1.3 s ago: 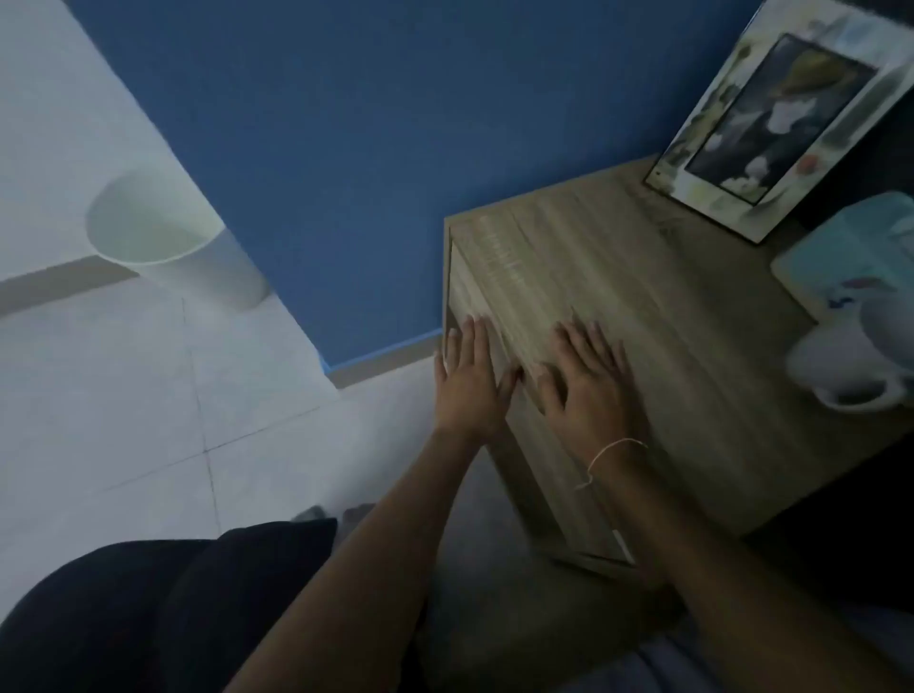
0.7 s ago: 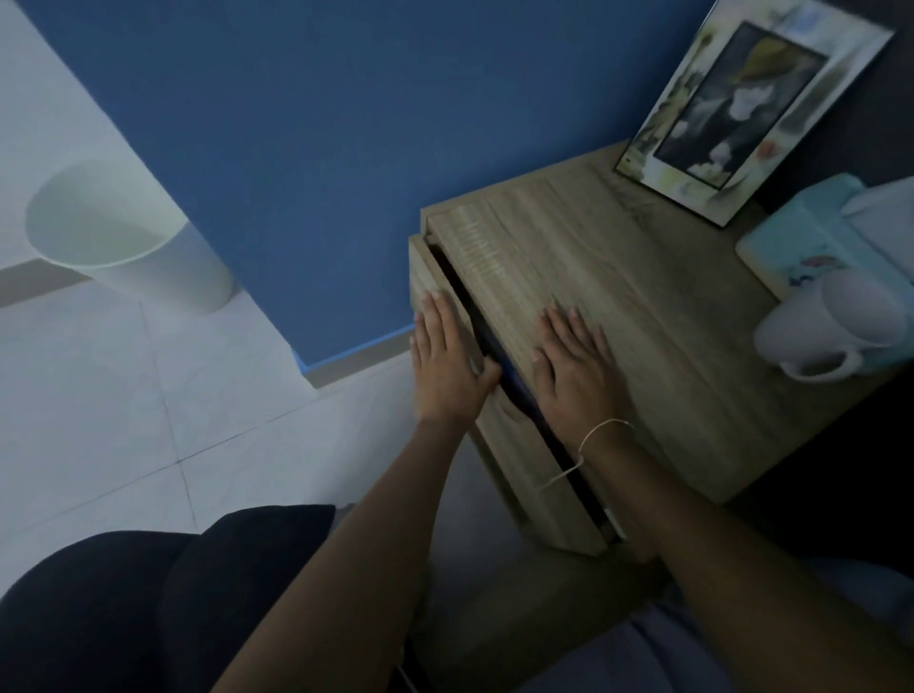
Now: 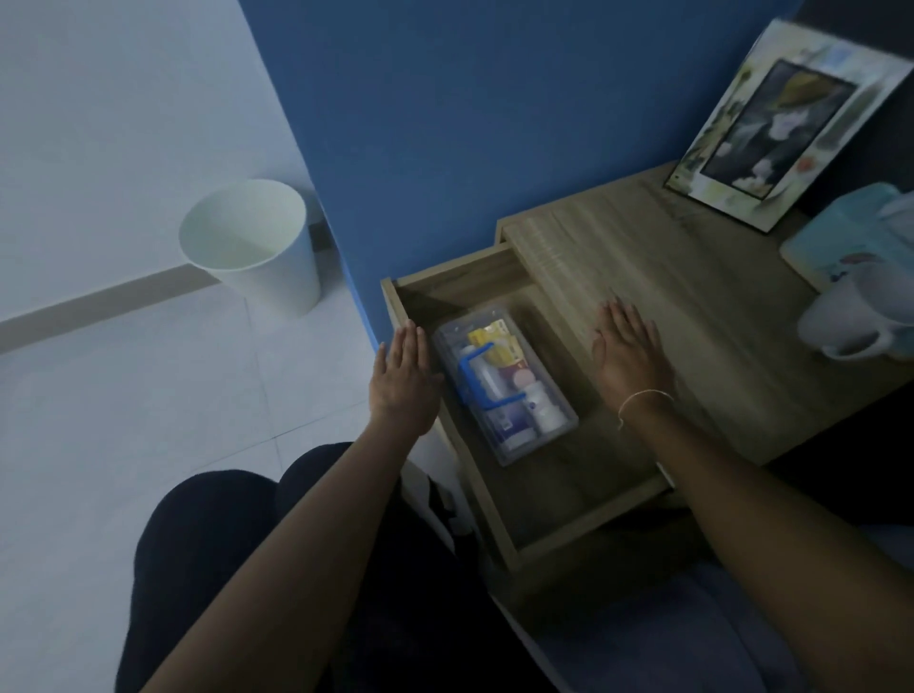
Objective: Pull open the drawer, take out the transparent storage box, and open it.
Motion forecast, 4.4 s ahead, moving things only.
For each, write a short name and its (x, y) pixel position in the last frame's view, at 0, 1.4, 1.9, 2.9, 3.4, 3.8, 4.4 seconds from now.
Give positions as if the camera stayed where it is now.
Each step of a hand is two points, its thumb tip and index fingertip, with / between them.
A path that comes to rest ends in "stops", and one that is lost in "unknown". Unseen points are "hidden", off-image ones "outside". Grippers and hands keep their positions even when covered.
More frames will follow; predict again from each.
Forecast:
transparent storage box with blue handle: (504, 383) (493, 355) (607, 281) (646, 231) (642, 216) stops
left hand: (439, 368)/(419, 326) (496, 272)/(460, 270) (584, 225)/(548, 199) (632, 228)/(619, 184) (597, 226)/(571, 207) (621, 229)/(603, 242) (612, 228)/(596, 240)
right hand: (599, 335)/(606, 307) (493, 391)/(565, 353) (626, 304)/(691, 267) (651, 260)/(705, 217) (646, 260)/(702, 204) stops

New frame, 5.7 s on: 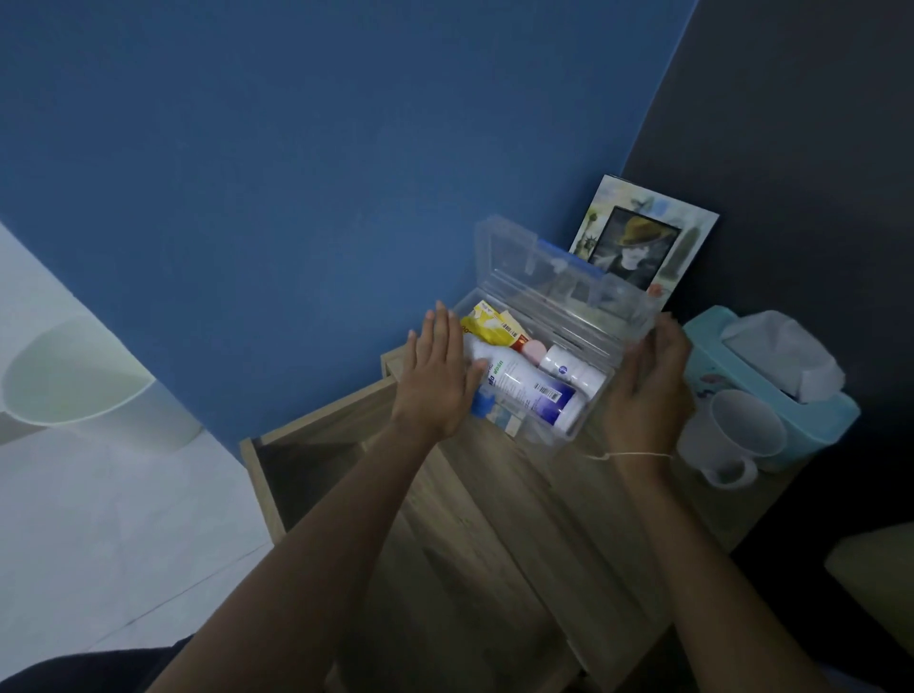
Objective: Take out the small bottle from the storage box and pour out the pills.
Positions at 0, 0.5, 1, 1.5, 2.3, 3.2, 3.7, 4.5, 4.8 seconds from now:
small clear pill jar: hidden hidden hidden hidden hidden hidden (539, 483) (562, 564) (573, 603)
round pink jar lid: (534, 350) (534, 350) (534, 350) (534, 350) (541, 352) (542, 418) (543, 469) (568, 573) (581, 587)
left hand: (480, 357)/(449, 313) (500, 387)/(454, 321) (501, 385)/(453, 322) (497, 401)/(459, 341) (535, 344)/(546, 322) (538, 347)/(540, 328) (555, 492)/(558, 466) (598, 608)/(553, 558) (594, 631)/(610, 569)
right hand: (629, 344)/(658, 310) (590, 328)/(653, 307) (584, 336)/(632, 321) (590, 376)/(614, 356) (548, 508)/(558, 472) (547, 510)/(561, 474) (561, 504)/(549, 495) (585, 602)/(543, 566) (602, 590)/(553, 556)

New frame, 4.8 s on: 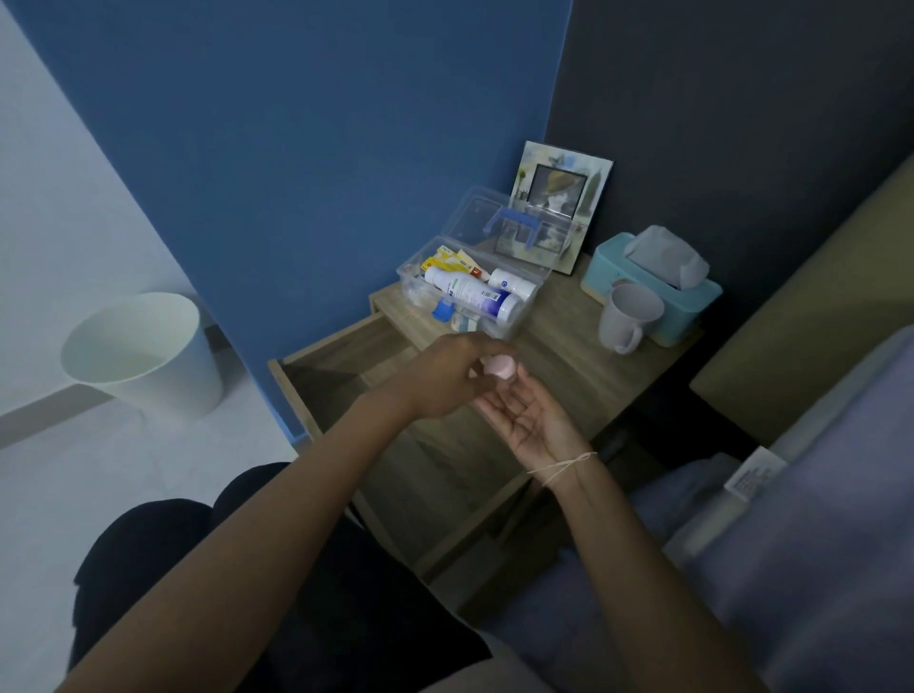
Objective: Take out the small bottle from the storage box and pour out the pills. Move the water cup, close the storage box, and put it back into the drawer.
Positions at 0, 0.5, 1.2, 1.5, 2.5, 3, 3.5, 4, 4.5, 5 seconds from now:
small clear pill jar: (496, 377) (511, 380) (535, 384) (534, 419) (542, 430) stops
round pink jar lid: (500, 367) (516, 372) (506, 328) (487, 373) (511, 411) stops
white mug: (630, 316) (630, 316) (630, 316) (630, 316) (630, 316) (631, 316) (634, 317) (588, 347) (565, 370) (561, 366)
left hand: (505, 381)/(515, 354) (511, 384)/(528, 368) (520, 326)/(507, 325) (496, 385)/(493, 362) (520, 411)/(512, 397) (488, 372)/(481, 352) (495, 368)/(482, 347) (492, 374)/(482, 350) (489, 380)/(481, 349) (473, 390)/(465, 364)
right hand: (512, 367)/(486, 362) (528, 373)/(505, 371) (542, 389)/(527, 367) (520, 428)/(527, 408) (528, 431)/(542, 418) (600, 332)/(636, 322) (613, 323)/(621, 336) (576, 362)/(591, 378) (554, 396)/(571, 413) (522, 398)/(553, 371)

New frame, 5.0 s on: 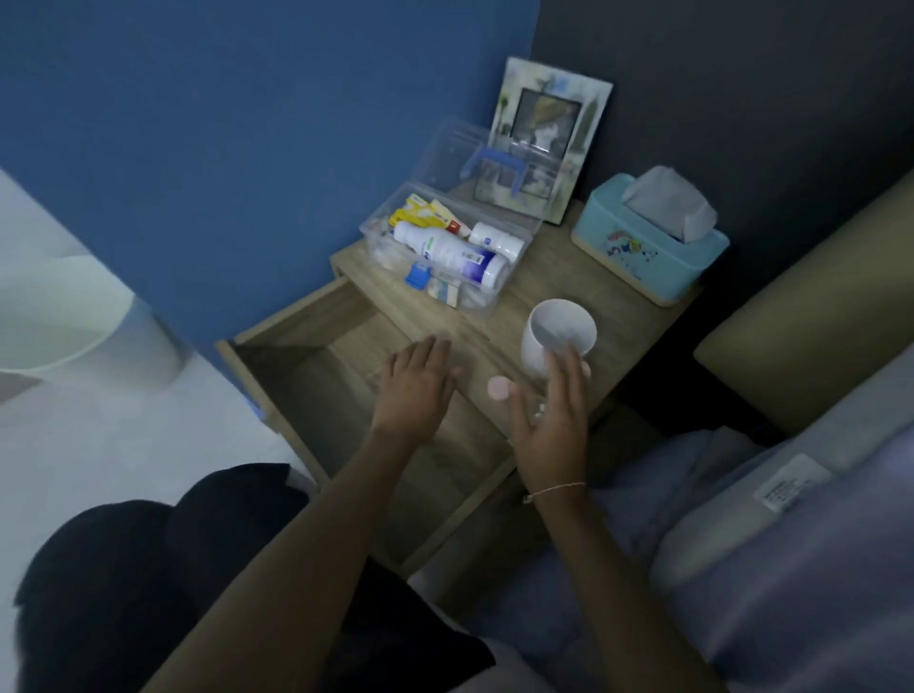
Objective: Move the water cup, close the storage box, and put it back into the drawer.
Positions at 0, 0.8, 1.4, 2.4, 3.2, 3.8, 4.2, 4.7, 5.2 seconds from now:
transparent storage box with blue handle: (451, 240) (451, 240) (452, 237) (439, 232) stops
left hand: (455, 370)/(445, 339) (404, 256)/(391, 212) (403, 261)/(385, 223) (386, 200)/(356, 166) (427, 288)/(415, 219) (421, 257)/(413, 218) (425, 275)/(411, 226) (433, 261)/(412, 226) (394, 205)/(358, 191)
right hand: (513, 382)/(547, 349) (493, 198)/(529, 152) (518, 188)/(556, 189) (483, 274)/(492, 221) (463, 272)/(473, 216) (465, 274)/(472, 217) (462, 278)/(471, 214) (451, 280)/(469, 218) (472, 211)/(512, 197)

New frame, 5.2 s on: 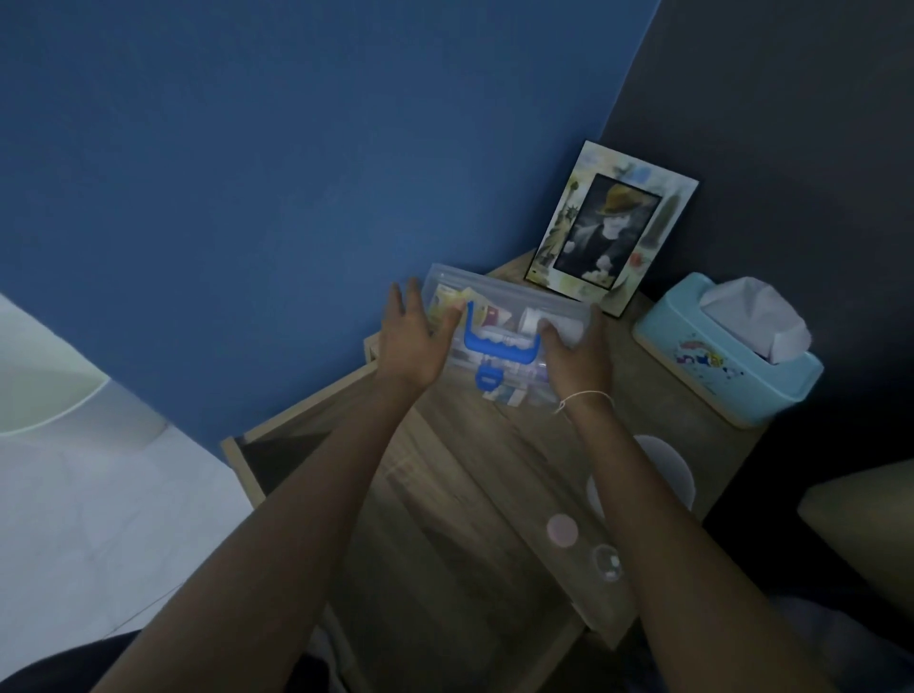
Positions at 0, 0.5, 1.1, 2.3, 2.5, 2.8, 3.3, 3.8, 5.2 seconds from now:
wooden drawer: (414, 536) (414, 536) (414, 536) (414, 536) (414, 536) (421, 541) (442, 534) (451, 510) (446, 496)
transparent storage box with blue handle: (503, 336) (451, 387) (388, 525) (390, 536) (395, 537) (395, 537) (395, 537) (395, 537) hidden
left hand: (456, 304)/(411, 278) (398, 338)/(363, 300) (357, 482)/(335, 409) (382, 512)/(372, 454) (322, 470)/(279, 432) (300, 463)/(228, 442) (336, 441)/(287, 425) (381, 457)/(366, 409) (433, 415)/(424, 376)
right hand: (545, 318)/(588, 302) (457, 415)/(528, 351) (388, 606)/(447, 522) (402, 566)/(428, 512) (420, 451)/(427, 421) (457, 413)/(455, 381) (459, 410)/(463, 374) (460, 408)/(464, 374) (466, 406)/(475, 380)

